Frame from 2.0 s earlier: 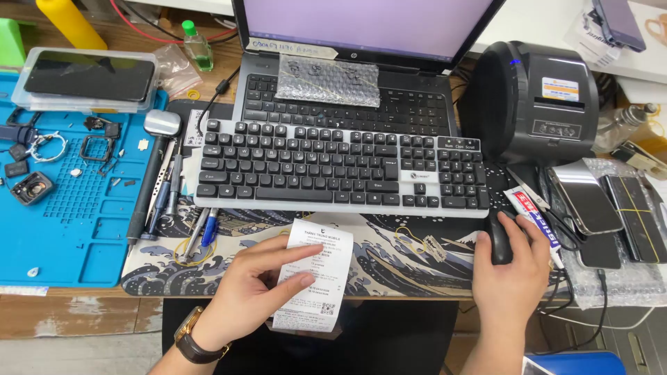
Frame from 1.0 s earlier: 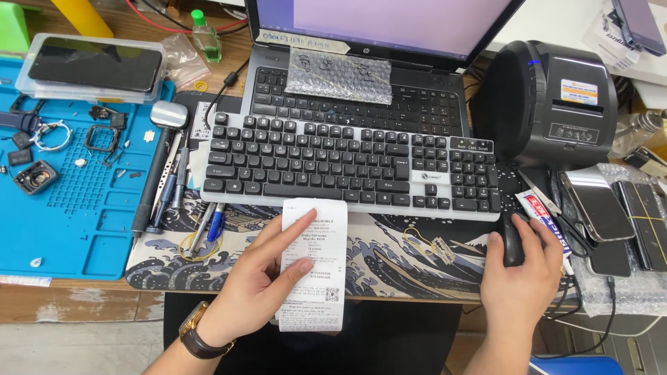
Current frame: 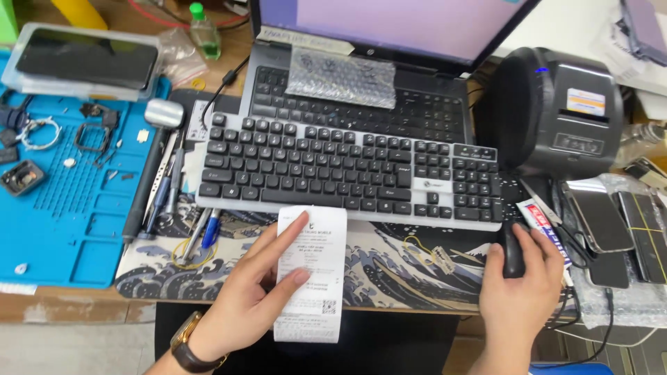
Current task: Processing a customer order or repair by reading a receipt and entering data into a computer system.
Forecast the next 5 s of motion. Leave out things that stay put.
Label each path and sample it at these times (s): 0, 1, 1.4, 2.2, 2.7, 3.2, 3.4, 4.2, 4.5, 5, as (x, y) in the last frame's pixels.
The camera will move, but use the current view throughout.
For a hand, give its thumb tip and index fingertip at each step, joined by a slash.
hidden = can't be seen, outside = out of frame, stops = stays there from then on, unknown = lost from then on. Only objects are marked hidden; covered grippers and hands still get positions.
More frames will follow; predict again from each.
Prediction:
white printed receipt: (311, 274) (314, 305) (313, 305) (318, 309) (310, 315) (307, 315) (309, 314) (310, 311) stops
left hand: (304, 274)/(305, 216) (310, 282)/(330, 270) (309, 283)/(327, 271) (316, 284)/(335, 272) (312, 289)/(331, 278) stops

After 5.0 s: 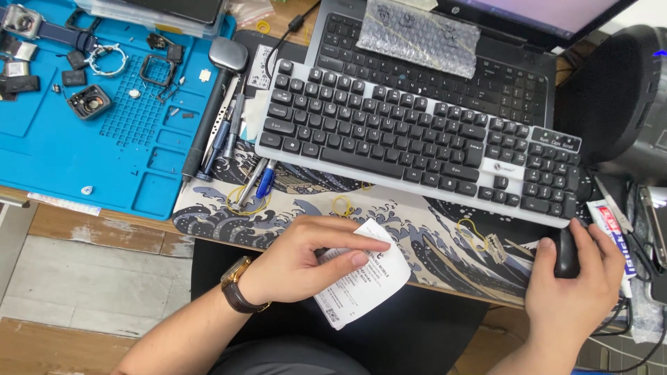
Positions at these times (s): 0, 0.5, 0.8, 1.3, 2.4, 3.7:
right hand: (552, 243)/(577, 222) (552, 244)/(573, 223) (550, 251)/(570, 228) (548, 256)/(565, 233) (551, 242)/(583, 222) (552, 243)/(579, 223)

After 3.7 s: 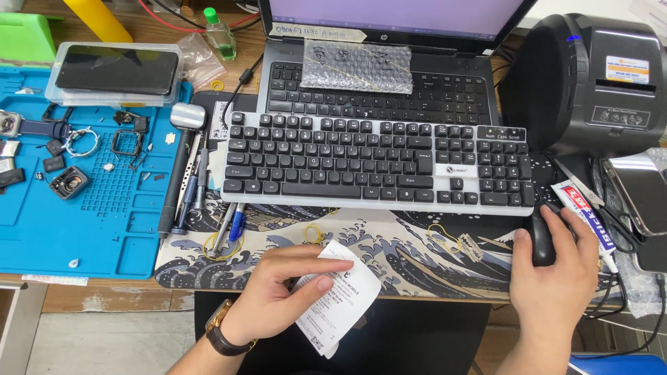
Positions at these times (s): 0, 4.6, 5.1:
black computer mouse: (542, 235) (559, 234) (559, 234)

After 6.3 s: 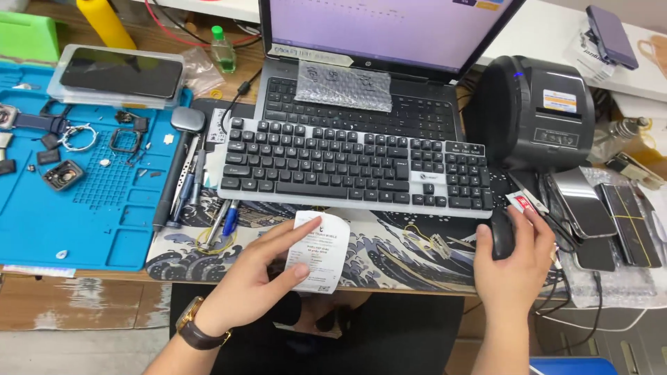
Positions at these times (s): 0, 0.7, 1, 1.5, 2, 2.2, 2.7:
left hand: (307, 264)/(320, 219) (297, 262)/(310, 217) (294, 262)/(308, 218) stops

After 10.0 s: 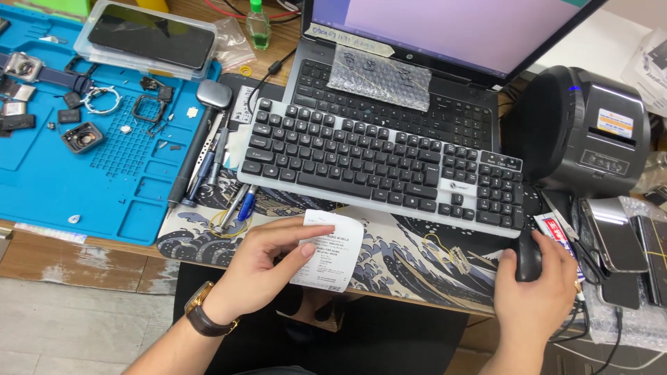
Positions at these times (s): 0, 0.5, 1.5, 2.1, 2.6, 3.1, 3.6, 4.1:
white printed receipt: (328, 251) (326, 256) (335, 249) (339, 250) (338, 251) (315, 233) (314, 232) (302, 236)
black computer mouse: (528, 255) (514, 254) (523, 256) (522, 257) (527, 259) (536, 258) (523, 263) (492, 252)
left hand: (312, 245)/(331, 232) (306, 252)/(326, 240) (317, 256)/(337, 226) (323, 259)/(345, 228) (323, 261)/(344, 230) (310, 239)/(312, 191) (307, 242)/(306, 195) (294, 246)/(297, 201)

